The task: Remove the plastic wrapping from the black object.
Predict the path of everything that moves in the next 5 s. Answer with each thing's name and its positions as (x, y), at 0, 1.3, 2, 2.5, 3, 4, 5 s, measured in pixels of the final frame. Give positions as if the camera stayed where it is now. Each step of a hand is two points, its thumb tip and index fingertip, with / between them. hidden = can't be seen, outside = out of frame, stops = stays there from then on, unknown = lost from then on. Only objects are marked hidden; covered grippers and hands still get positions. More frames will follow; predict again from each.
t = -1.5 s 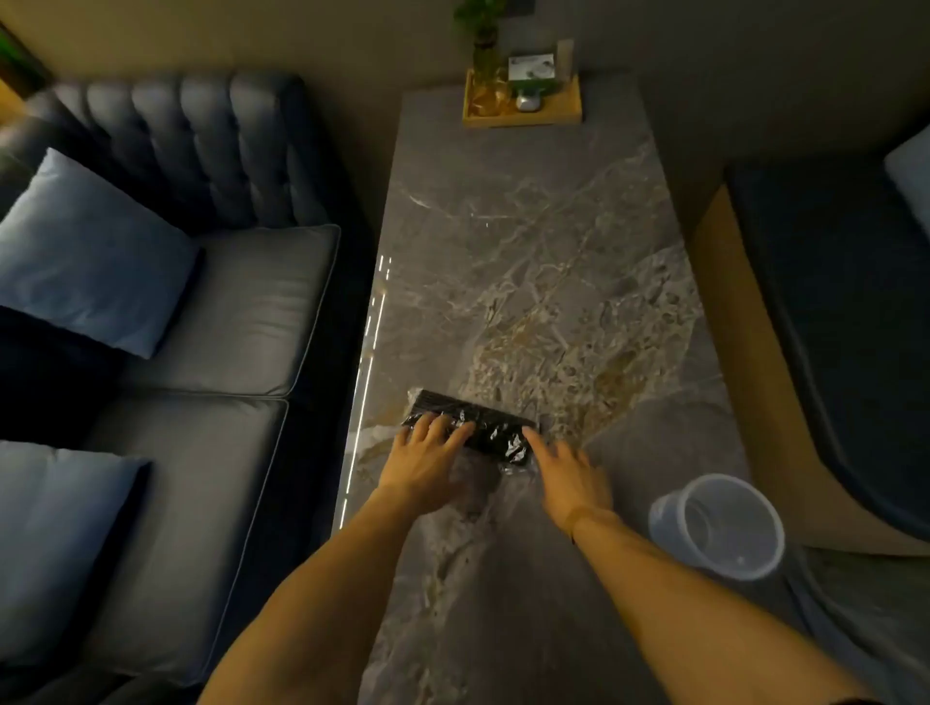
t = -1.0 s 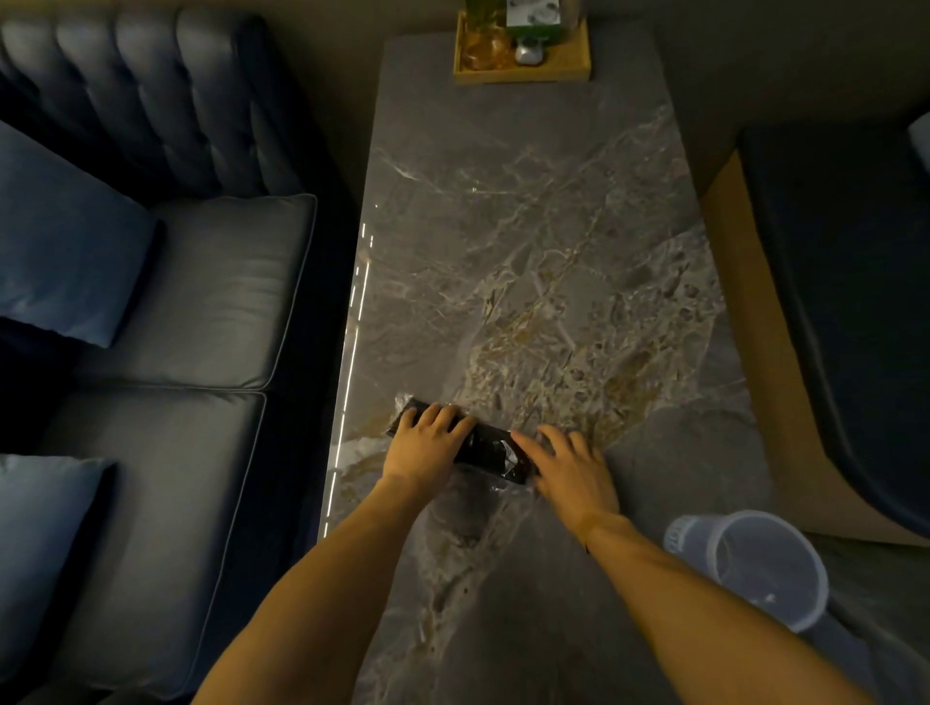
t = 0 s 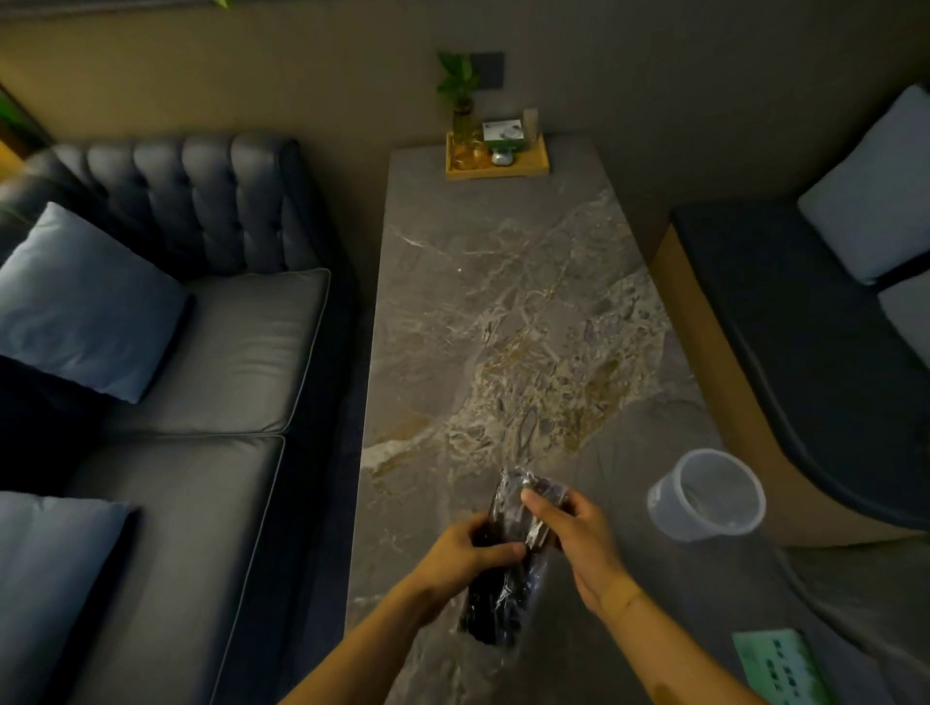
bundle of black straws: (510, 560) (593, 684) (602, 682) (595, 678) (597, 686) (578, 663) (598, 572)
clear plastic wrapping: (513, 552) (593, 669) (601, 661) (600, 668) (602, 673) (583, 640) (596, 559)
left hand: (526, 556)/(521, 533) (565, 595)/(570, 579) (560, 548)/(565, 556) (552, 562)/(555, 556) (571, 571)/(570, 562) (524, 544)/(527, 547) (598, 531)/(588, 530)
right hand: (521, 502)/(521, 493) (588, 671)/(561, 603) (575, 607)/(567, 588) (570, 598)/(601, 552) (571, 587)/(576, 558) (629, 550)/(624, 544) (592, 574)/(597, 548)

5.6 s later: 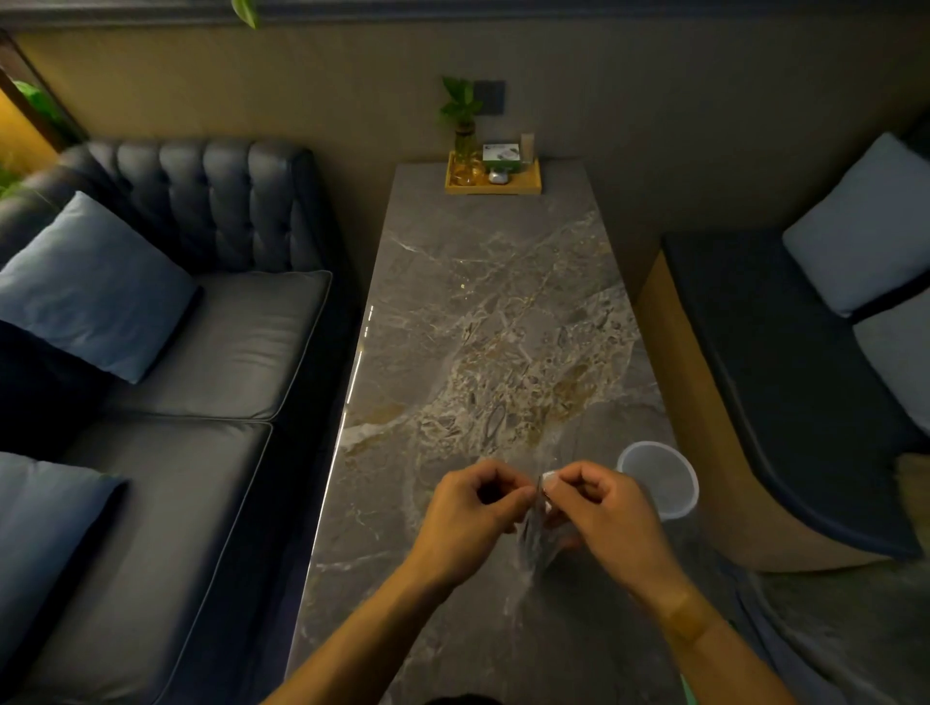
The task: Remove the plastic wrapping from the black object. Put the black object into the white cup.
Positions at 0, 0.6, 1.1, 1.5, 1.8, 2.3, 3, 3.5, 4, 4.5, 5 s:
bundle of black straws: (529, 520) (515, 499) (513, 503) (516, 494) (527, 481) (504, 502) (507, 454) (520, 429) (561, 439) (583, 433) (622, 451)
clear plastic wrapping: (533, 526) (525, 513) (513, 525) (493, 508) (504, 501) (516, 481) (560, 455) (579, 430) (591, 422) (624, 405) (670, 397)
left hand: (529, 490)/(531, 490) (478, 461)/(483, 464) (486, 448)/(488, 454) (452, 576)/(464, 540) (462, 549)/(459, 551) (409, 513)/(411, 513) (459, 422)/(460, 410) (502, 377)/(508, 363) (532, 364)/(536, 347) (601, 334)/(618, 322) (691, 315)/(707, 301)
right hand: (548, 483)/(545, 491) (584, 487)/(590, 472) (526, 512)/(528, 503) (528, 487)/(527, 482) (545, 472)/(545, 468) (625, 440)/(624, 430) (698, 439)/(692, 443) (703, 452)/(694, 456) (701, 459)/(700, 468) (713, 468)/(710, 473) (728, 481)/(731, 488)

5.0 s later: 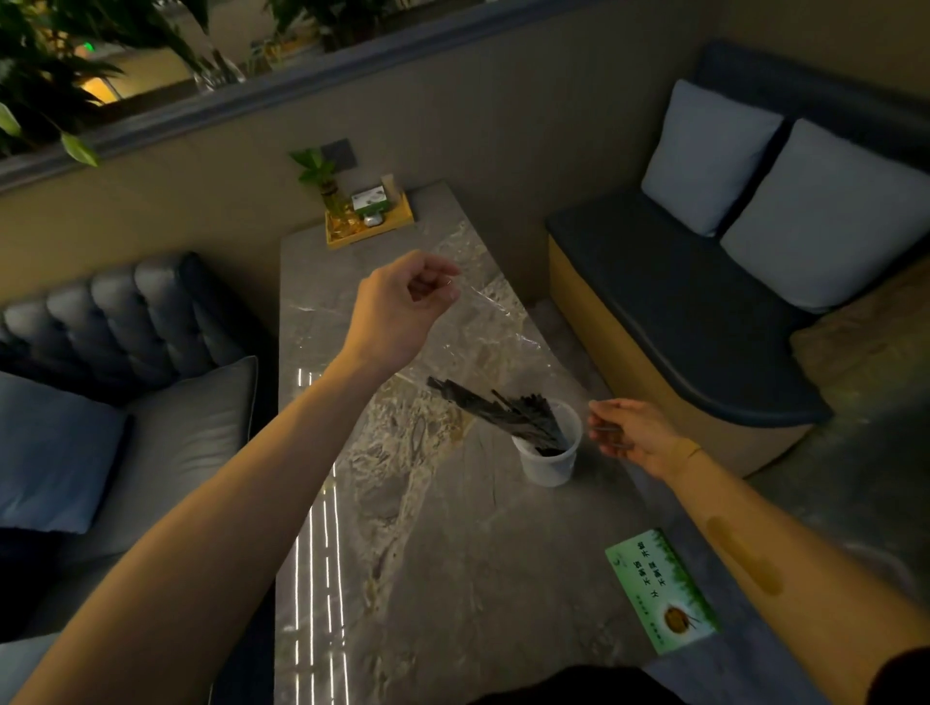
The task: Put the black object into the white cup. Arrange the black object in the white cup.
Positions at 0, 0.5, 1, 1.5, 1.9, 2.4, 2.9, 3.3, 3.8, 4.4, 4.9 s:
bundle of black straws: (511, 417) (528, 423) stops
clear plastic wrapping: (494, 356) (499, 335) (518, 337) (503, 345) (448, 325) (328, 422) (329, 566) (374, 639) (375, 665) (387, 633) (387, 633)
left hand: (455, 287)/(459, 272) (487, 248)/(491, 234) (523, 248)/(530, 233) (495, 251)/(499, 239) (401, 234)/(403, 218) (195, 420)/(184, 404) (224, 578)/(216, 569) (271, 650)/(269, 638) (286, 655)/(281, 649) (335, 610)/(334, 591) (455, 475)/(450, 442)
right hand: (588, 408)/(590, 413) (580, 408)/(580, 414) (593, 414)/(593, 419) (594, 410)/(593, 411) (569, 391)/(569, 394) (457, 374)/(454, 375) (430, 474)/(432, 475) (468, 556)/(467, 540) (470, 577)/(472, 564) (516, 559)/(524, 543) (578, 454)/(585, 436)

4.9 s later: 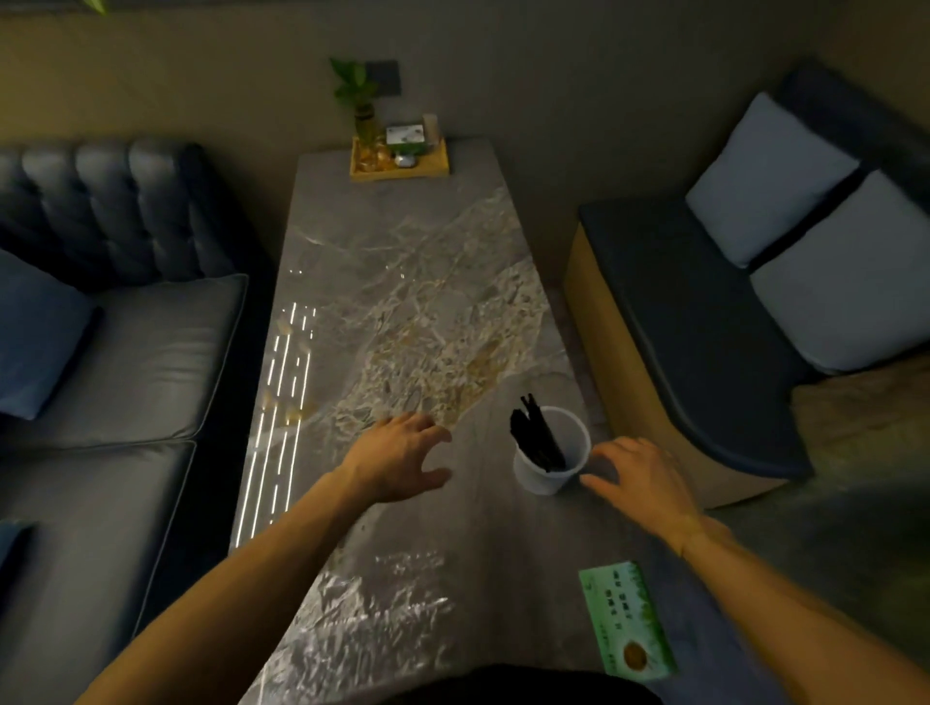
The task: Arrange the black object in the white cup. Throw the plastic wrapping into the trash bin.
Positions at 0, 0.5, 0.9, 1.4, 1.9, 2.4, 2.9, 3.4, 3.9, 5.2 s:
left hand: (452, 472)/(451, 432) (554, 479)/(526, 386) (556, 432)/(535, 385) (564, 426)/(554, 387) (567, 459)/(541, 391) (565, 469)/(534, 388) (571, 436)/(540, 382) (546, 412)/(548, 406) (552, 424)/(540, 388) (300, 627)/(302, 569)
right hand: (583, 478)/(593, 459) (538, 484)/(538, 395) (528, 453)/(528, 401) (537, 431)/(541, 410) (530, 454)/(538, 413) (525, 455)/(534, 410) (532, 448)/(530, 414) (536, 453)/(537, 417) (531, 453)/(534, 410) (469, 587)/(477, 550)

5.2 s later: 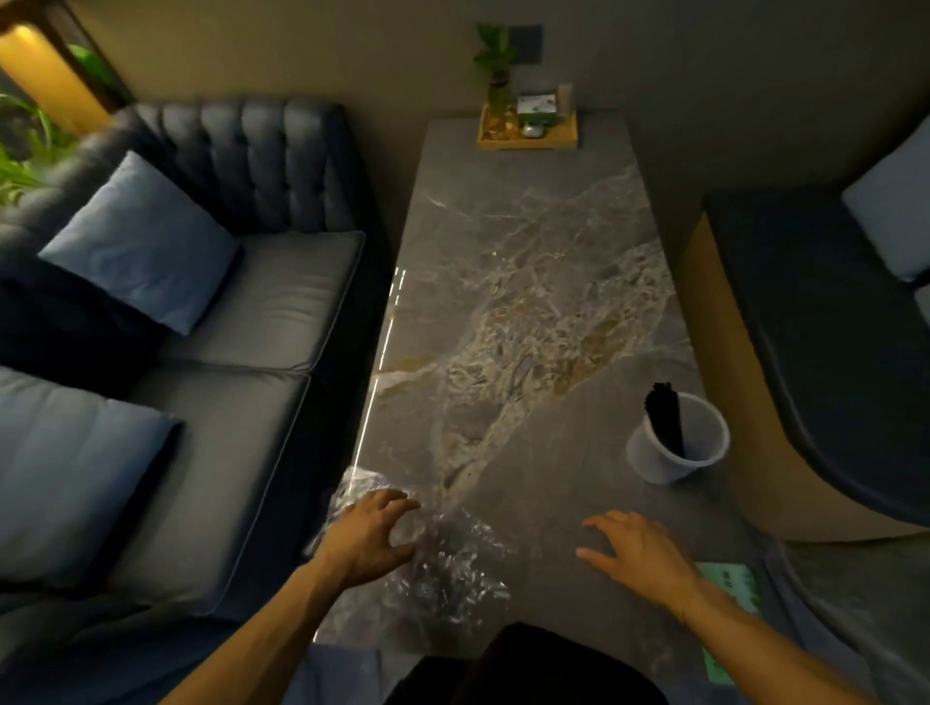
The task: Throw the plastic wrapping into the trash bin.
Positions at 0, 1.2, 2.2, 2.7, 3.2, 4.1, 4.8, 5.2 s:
clear plastic wrapping: (424, 552) (478, 586) outside outside outside outside hidden hidden
left hand: (418, 545)/(419, 496) (442, 520)/(439, 515) outside outside outside unknown
right hand: (578, 546)/(584, 516) (565, 583)/(569, 585) outside outside outside unknown

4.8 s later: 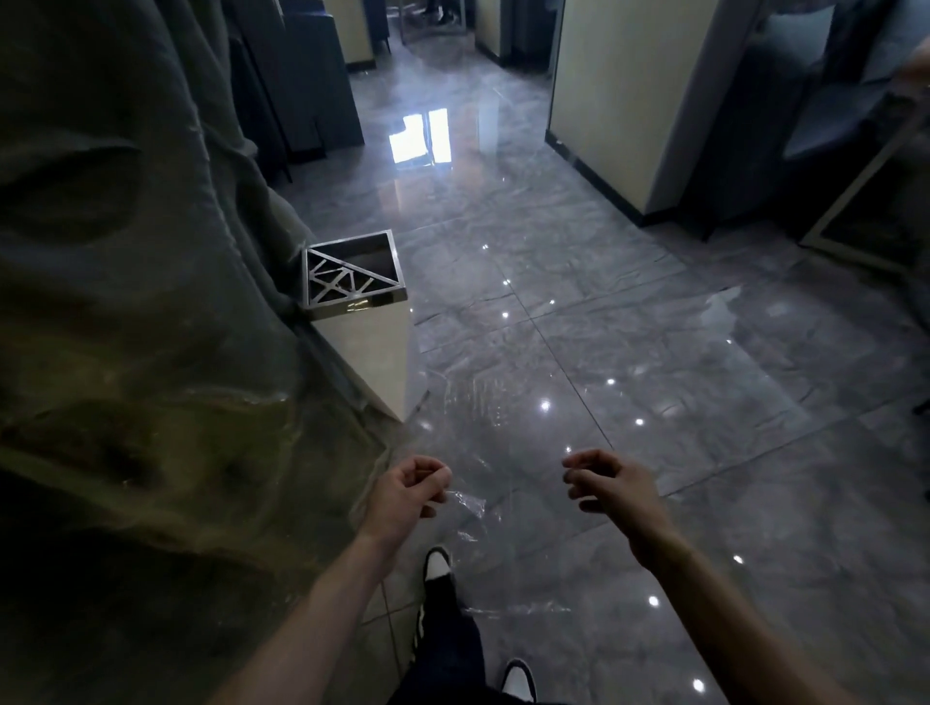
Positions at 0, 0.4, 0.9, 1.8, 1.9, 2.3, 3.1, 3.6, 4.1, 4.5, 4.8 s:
clear plastic wrapping: (504, 491) (479, 391) (457, 329) (523, 223) (525, 219) (509, 199) (422, 156) (382, 147) (393, 174) (405, 196) (394, 215)
left hand: (445, 476)/(445, 474) (431, 382)/(429, 377) (420, 319)/(419, 315) (488, 219)/(487, 216) (490, 214)/(489, 213) (476, 196)/(476, 195) (397, 168)/(396, 169) (364, 164)/(363, 165) (397, 175)/(388, 186) (411, 206)/(401, 210) (396, 226)/(390, 228)
right hand: (570, 474)/(565, 468) (532, 378)/(528, 372) (504, 318)/(502, 313) (559, 209)/(556, 206) (559, 205)/(557, 203) (538, 181)/(536, 180) (439, 137)/(435, 136) (381, 125)/(373, 123) (374, 167)/(365, 170) (383, 185)/(375, 190) (397, 179)/(375, 183)

